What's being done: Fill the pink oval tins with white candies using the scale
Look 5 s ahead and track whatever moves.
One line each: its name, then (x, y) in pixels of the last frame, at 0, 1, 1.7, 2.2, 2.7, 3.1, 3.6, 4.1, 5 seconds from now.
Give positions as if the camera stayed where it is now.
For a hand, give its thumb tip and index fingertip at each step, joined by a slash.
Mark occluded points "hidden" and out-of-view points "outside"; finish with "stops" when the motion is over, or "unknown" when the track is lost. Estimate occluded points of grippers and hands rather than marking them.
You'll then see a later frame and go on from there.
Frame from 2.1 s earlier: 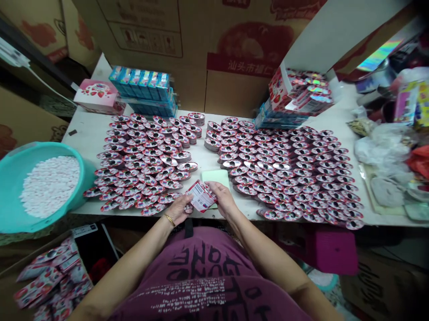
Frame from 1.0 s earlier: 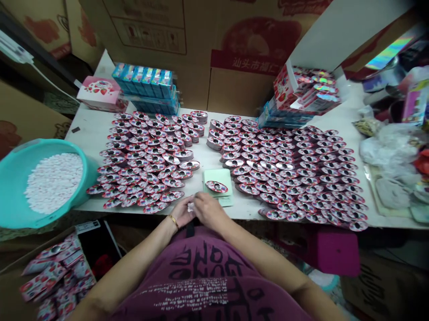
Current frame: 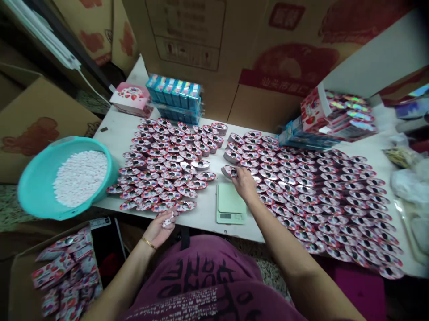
pink oval tin: (230, 171) (208, 159) stops
pink oval tin: hidden (235, 189) (233, 198) (233, 198) (233, 198) (233, 198) (233, 198) (233, 198) (197, 201)
handful of white candies: (169, 221) (187, 221) (196, 242) (198, 237) (200, 235) (198, 241) (202, 228) (180, 231) (170, 231)
left hand: (173, 216)/(175, 208) (192, 215)/(195, 207) (204, 236)/(208, 228) (205, 235)/(210, 226) (206, 233)/(212, 221) (205, 239)/(212, 228) (208, 228)/(214, 219) (185, 225)/(188, 218) (176, 224)/(178, 220)
right hand: (234, 178)/(234, 169) (239, 193)/(240, 194) (205, 237)/(204, 236) (219, 222)/(216, 219) (212, 230)/(207, 223) (206, 237)/(204, 236) (238, 201)/(234, 199) (242, 206)/(243, 191) (203, 205)/(200, 198)

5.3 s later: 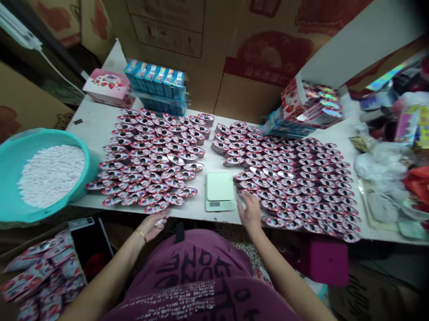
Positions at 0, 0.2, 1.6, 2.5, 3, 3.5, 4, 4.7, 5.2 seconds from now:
pink oval tin: (251, 194) (252, 192) (222, 188) (220, 185) (217, 199) (213, 197) (217, 194) (221, 184) (223, 187)
handful of white candies: (161, 222) (162, 225) (189, 228) hidden hidden hidden hidden (204, 201) (200, 210)
left hand: (167, 217)/(169, 211) (169, 220)/(171, 214) (196, 227)/(202, 218) (202, 201)/(204, 200) (210, 198)/(205, 204) (204, 197)/(200, 200) (208, 193)/(211, 193) (209, 192)/(210, 192) (204, 204)/(208, 206)
right hand: (235, 200)/(234, 192) (253, 202)/(252, 197) (196, 226)/(195, 226) (221, 186)/(219, 176) (227, 189)/(217, 187) (229, 187)/(223, 189) (227, 192)/(216, 187) (225, 192)/(224, 193) (206, 208)/(201, 210)

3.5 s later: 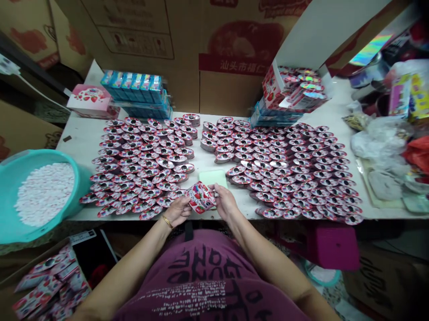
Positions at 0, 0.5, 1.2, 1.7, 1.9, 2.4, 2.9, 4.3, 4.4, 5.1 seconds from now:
pink oval tin: (200, 197) (204, 194) (209, 183) (213, 186) (213, 186) (213, 186) (213, 186) (191, 132) stops
handful of white candies: hidden hidden (194, 202) (191, 211) (190, 215) (187, 225) hidden (151, 229) (147, 232) (146, 225)
left hand: (192, 198)/(189, 201) (196, 194)/(200, 193) (198, 192)/(200, 192) (195, 205)/(199, 207) (191, 216)/(194, 215) (190, 216)/(195, 217) unknown
right hand: (215, 185)/(210, 188) (211, 191)/(200, 187) (212, 190)/(212, 191) (195, 209)/(192, 211) unknown

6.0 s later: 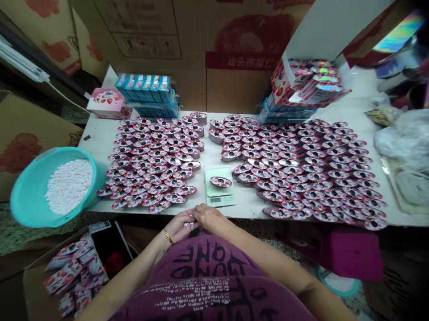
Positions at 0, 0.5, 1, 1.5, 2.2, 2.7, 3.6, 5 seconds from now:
pink oval tin: (221, 182) (221, 182) (221, 182) (221, 182) (203, 158) stops
pink oval tin: (242, 169) (242, 169) (242, 169) (242, 169) (242, 169) (239, 170) (219, 182) (219, 182)
handful of white candies: (188, 224) (188, 221) (187, 211) (178, 213) (162, 218) (172, 212) (182, 225) (194, 208)
left hand: (195, 221)/(199, 211) (195, 219)/(199, 210) (193, 207)/(198, 200) (182, 207)/(185, 203) (167, 208)/(169, 204) (177, 203)/(179, 200) (190, 219)/(193, 211) (201, 203)/(206, 196)
right hand: (196, 221)/(195, 220) (196, 218)/(194, 218) (223, 184)/(218, 182) (233, 180)/(233, 172) (207, 162)/(205, 155) (237, 173)/(241, 171) (191, 221)/(189, 220) (222, 184)/(219, 184)

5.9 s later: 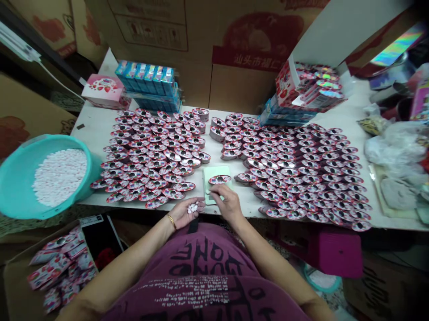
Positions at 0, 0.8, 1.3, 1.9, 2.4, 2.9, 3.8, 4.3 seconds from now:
pink oval tin: (232, 154) (232, 154) (232, 154) (232, 154) (232, 154) (232, 154) (226, 150) (221, 169)
handful of white candies: (193, 208) (189, 216) (186, 218) (180, 214) (193, 204) (194, 211) (158, 214) (178, 208)
left hand: (197, 199)/(203, 200) (194, 218)/(201, 208) (191, 216)/(197, 207) (184, 212)/(188, 204) (197, 208)/(201, 203) (201, 207)/(204, 203) (165, 206)/(166, 201) (185, 197)/(187, 196)
right hand: (213, 193)/(209, 192) (202, 210)/(201, 210) (231, 180)/(226, 178) (232, 184)/(231, 173) (203, 201)/(198, 195) (205, 204)/(201, 196) (222, 144)/(221, 141) (226, 170)/(224, 171)

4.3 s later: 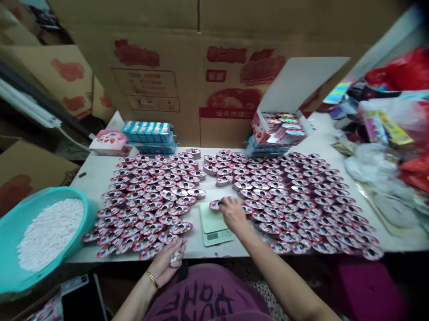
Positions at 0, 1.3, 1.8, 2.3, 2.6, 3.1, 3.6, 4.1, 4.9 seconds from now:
pink oval tin: (218, 205) (221, 218) (221, 218) (221, 218) (221, 218) (221, 218) (221, 218) (221, 224) (215, 244)
handful of white candies: (176, 257) hidden hidden hidden hidden hidden (205, 287) hidden hidden
pale green digital scale: (216, 223) (216, 223) (216, 223) (216, 223) (216, 223) (223, 237) (223, 244) stops

